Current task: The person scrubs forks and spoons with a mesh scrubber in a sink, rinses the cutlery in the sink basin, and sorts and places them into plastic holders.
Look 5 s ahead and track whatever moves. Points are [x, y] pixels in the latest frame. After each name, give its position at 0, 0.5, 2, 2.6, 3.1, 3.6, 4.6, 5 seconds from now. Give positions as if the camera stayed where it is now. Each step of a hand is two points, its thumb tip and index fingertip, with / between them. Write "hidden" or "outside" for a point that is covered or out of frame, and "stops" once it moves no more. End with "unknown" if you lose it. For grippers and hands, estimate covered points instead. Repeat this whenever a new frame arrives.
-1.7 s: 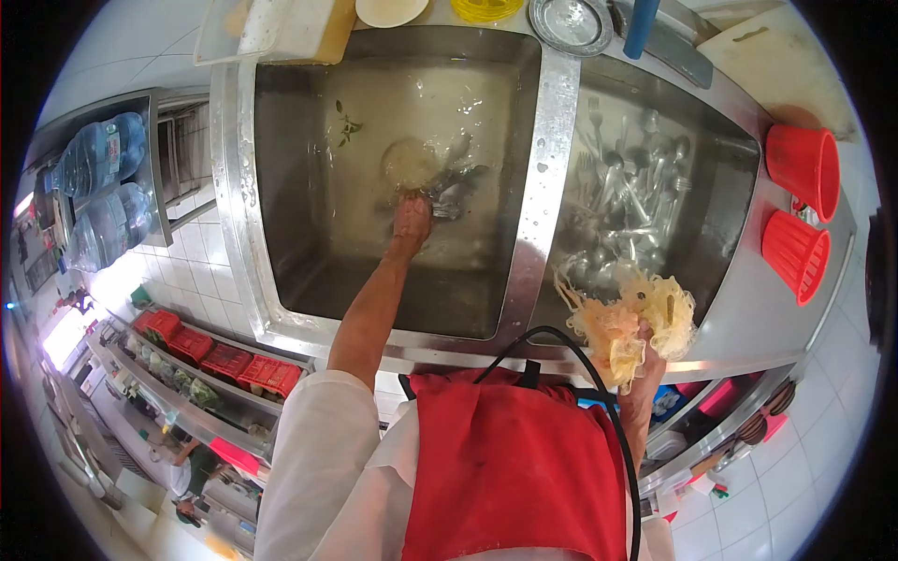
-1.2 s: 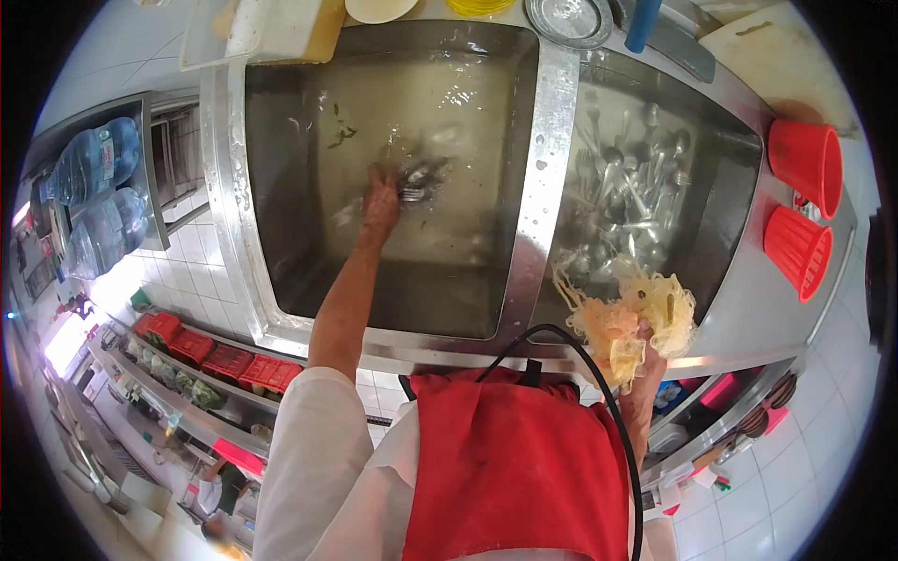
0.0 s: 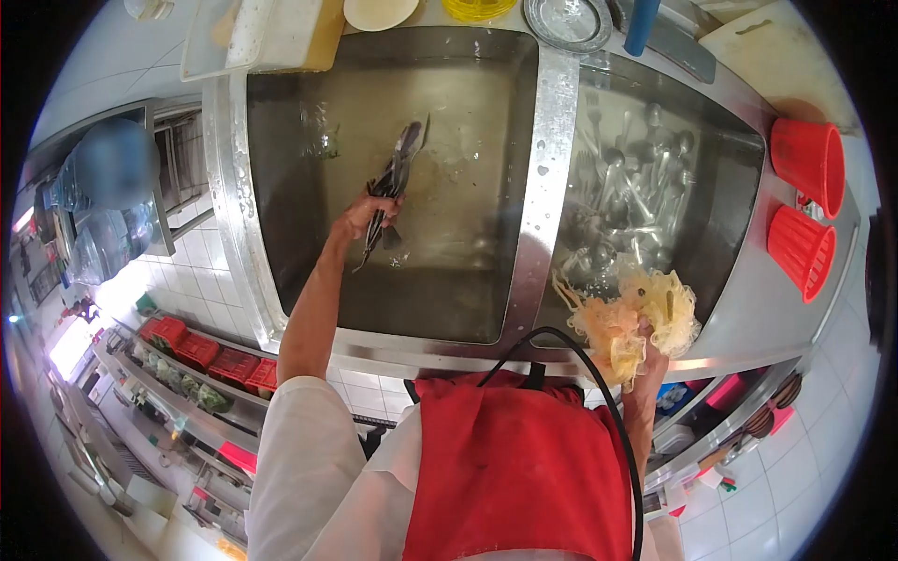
yellow-orange mesh scrubber: [634, 320] [635, 322] [645, 353] outside outside [234, 25] outside [238, 26]
bunch of metal spoons and forks: [391, 185] [444, 210] [472, 192] [370, 252] [339, 267] [332, 264] [320, 244] [327, 232]
left hand: [395, 205]/[399, 197] [428, 223]/[435, 208] [475, 206]/[468, 199] [368, 249]/[379, 229] [339, 276]/[350, 253] [329, 262]/[347, 242] [336, 266]/[337, 256] [335, 262]/[322, 249]
right hand: [646, 318]/[635, 315] [644, 321]/[634, 316] [657, 357]/[645, 344] [165, 24]/outside [328, 33]/[348, 16] [243, 44]/[232, 10] [348, 42]/[336, 38] [257, 16]/[222, 28]

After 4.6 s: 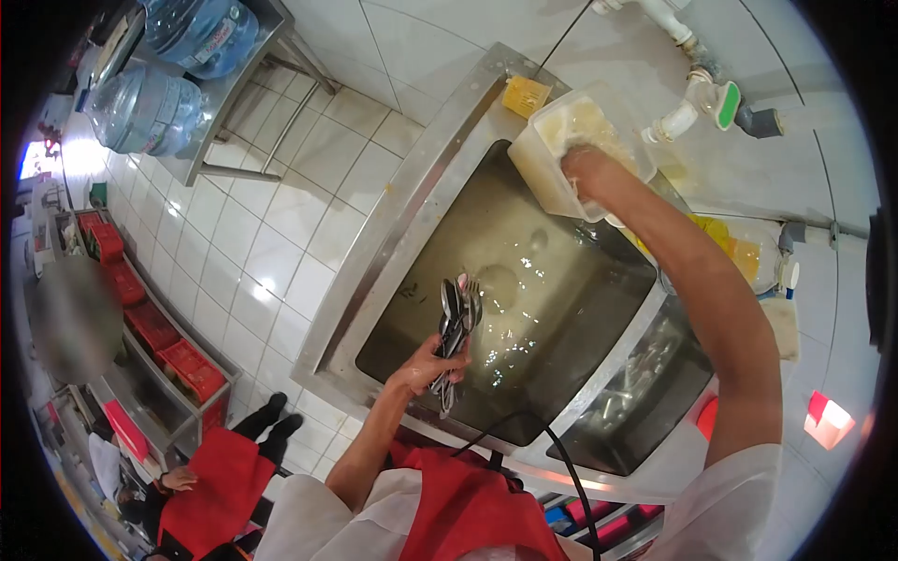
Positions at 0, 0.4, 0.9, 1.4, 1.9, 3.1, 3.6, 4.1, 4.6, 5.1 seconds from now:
yellow-orange mesh scrubber: [582, 133] [572, 136] [652, 202] [618, 476] [581, 499] [665, 485] [672, 447] [639, 489] [652, 502] [663, 448]
bunch of metal spoons and forks: [456, 330] [479, 328] [500, 336] [540, 384] [555, 415] [611, 489] [613, 501] [575, 518] [604, 477] [610, 460]
left hand: [470, 357]/[466, 347] [475, 355]/[455, 334] [495, 361]/[489, 340] [523, 404]/[518, 392] [562, 427]/[553, 413] [612, 486]/[624, 484] [603, 507]/[613, 501] [595, 516]/[596, 508] [598, 487]/[610, 470] [593, 471]/[589, 465]
right hand: [568, 193]/[554, 176] [592, 151]/[559, 117] [660, 222]/[653, 212] [608, 451]/[637, 441] [549, 484]/[572, 465] [680, 483]/[684, 478] [681, 444]/[693, 442] [634, 488]/[652, 488] [669, 498]/[678, 489] [680, 448]/[686, 444]

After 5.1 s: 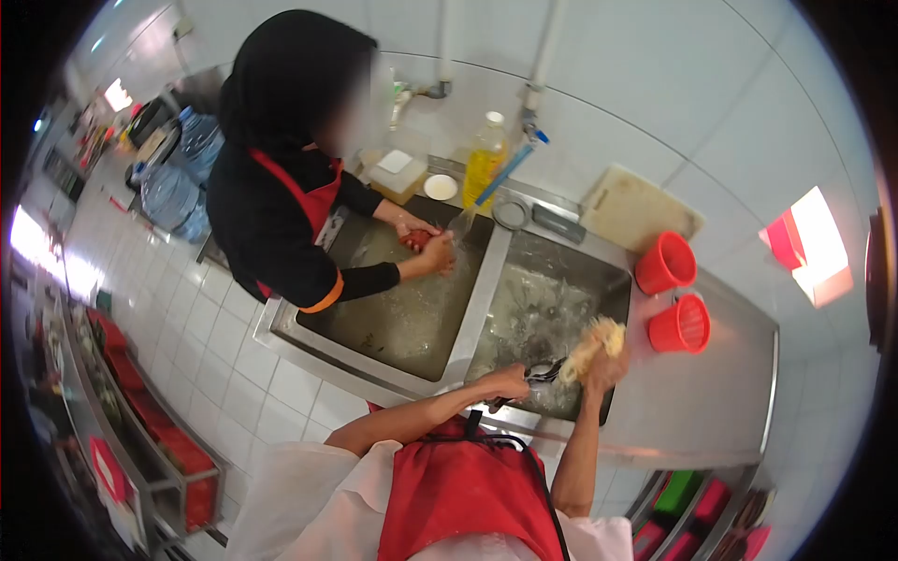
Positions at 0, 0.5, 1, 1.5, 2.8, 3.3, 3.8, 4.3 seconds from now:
yellow-orange mesh scrubber: [593, 346] [610, 405] hidden hidden [530, 340] [594, 372] [613, 362] [567, 409]
metal fork: hidden hidden hidden hidden [497, 370] [530, 361] hidden hidden
left hand: [522, 389]/[519, 389] [483, 343]/[482, 344] [396, 338]/[384, 326] [411, 320]/[403, 312] [492, 383]/[487, 376] [530, 362]/[512, 367] [541, 364]/[541, 377] [414, 346]/[411, 331]
right hand: [610, 335]/[615, 331] [632, 393]/[628, 393] unknown

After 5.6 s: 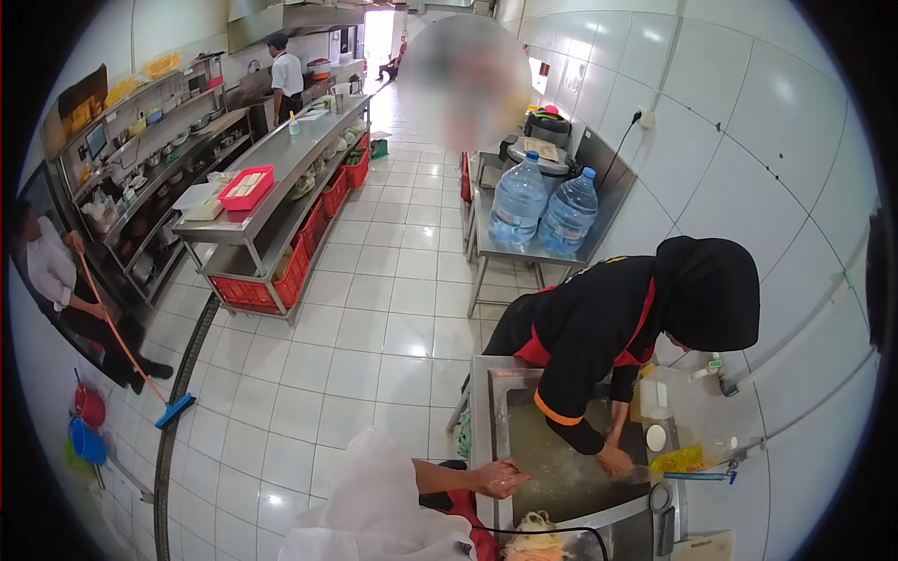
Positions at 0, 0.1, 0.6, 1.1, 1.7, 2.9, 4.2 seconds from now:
yellow-orange mesh scrubber: [535, 541] [531, 541] [545, 523] [531, 518] [518, 471] [534, 486] [537, 489]
left hand: [512, 483]/[530, 470] [509, 484]/[527, 472] [562, 506]/[571, 511] [518, 493]/[527, 493] [593, 461]/[595, 466] [628, 471]/[630, 478] [593, 466]/[593, 471]
right hand: [556, 494]/[549, 488] [553, 495]/[547, 490] [574, 503]/[575, 497] [587, 490]/[590, 483] outside outside [541, 548]/[527, 544]

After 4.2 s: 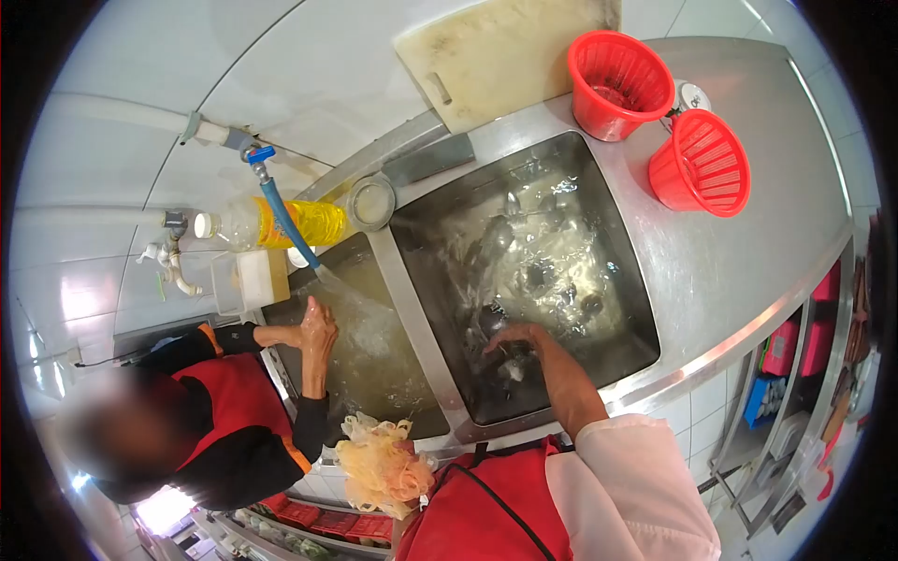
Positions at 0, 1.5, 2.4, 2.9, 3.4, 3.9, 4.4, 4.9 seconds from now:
yellow-orange mesh scrubber: [382, 466] [392, 449] [498, 381] [549, 357] [508, 333] [251, 274] [229, 277] [236, 279]
left hand: [341, 382]/[351, 365] [414, 491]/[412, 473] [454, 424]/[453, 395] [417, 405]/[402, 394] [411, 412]/[392, 401] [410, 413]/[390, 403] [414, 409]/[392, 397] [417, 411]/[395, 396]
right hand: [486, 341]/[489, 346] [555, 298]/[562, 288] [526, 392]/[500, 385] [559, 403]/[539, 390] [520, 369]/[498, 350] [219, 267]/[208, 278] [209, 290]/[207, 255] [381, 314]/[389, 307]

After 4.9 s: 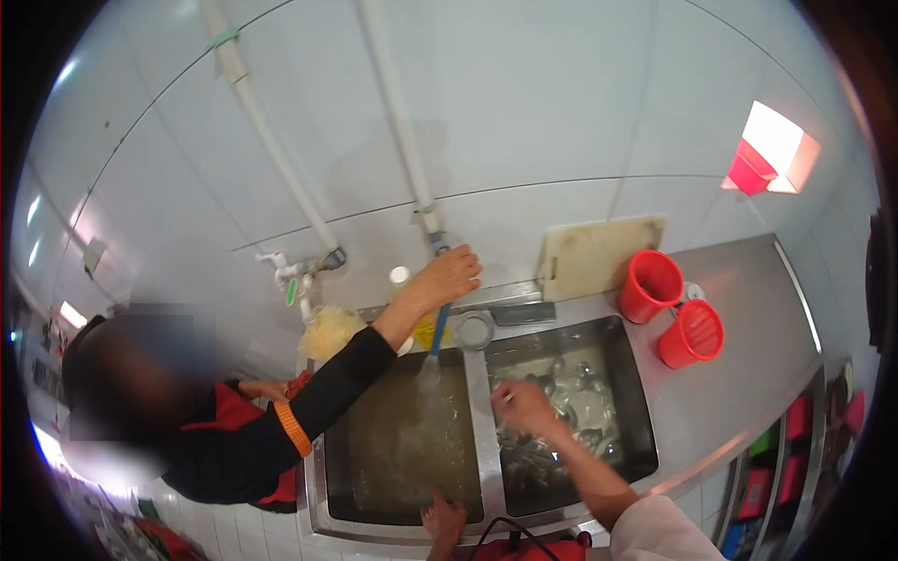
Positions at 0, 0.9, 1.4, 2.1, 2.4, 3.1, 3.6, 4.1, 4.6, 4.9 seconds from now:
handful of metal forks and spoons: hidden hidden hidden [536, 477] [544, 482] [563, 463] [568, 437] [565, 449] [591, 415] [572, 406]
metal fork: hidden hidden hidden hidden hidden hidden [538, 406] [494, 411] [592, 407] hidden
left hand: [457, 499]/[438, 484] [454, 500]/[442, 486] [452, 498]/[441, 484] [454, 498]/[443, 485] [454, 498]/[444, 487] [449, 494]/[438, 481] [528, 428]/[538, 417] [482, 385]/[504, 378] [540, 438]/[561, 431] [545, 444]/[549, 450]
right hand: [494, 396]/[497, 395] [577, 437]/[581, 441] [544, 469]/[547, 472] [531, 486]/[536, 489] [540, 491]/[543, 494] [565, 476]/[573, 477] [548, 452]/[551, 456] [555, 472]/[558, 465] [567, 419]/[566, 422] [547, 412]/[547, 407]

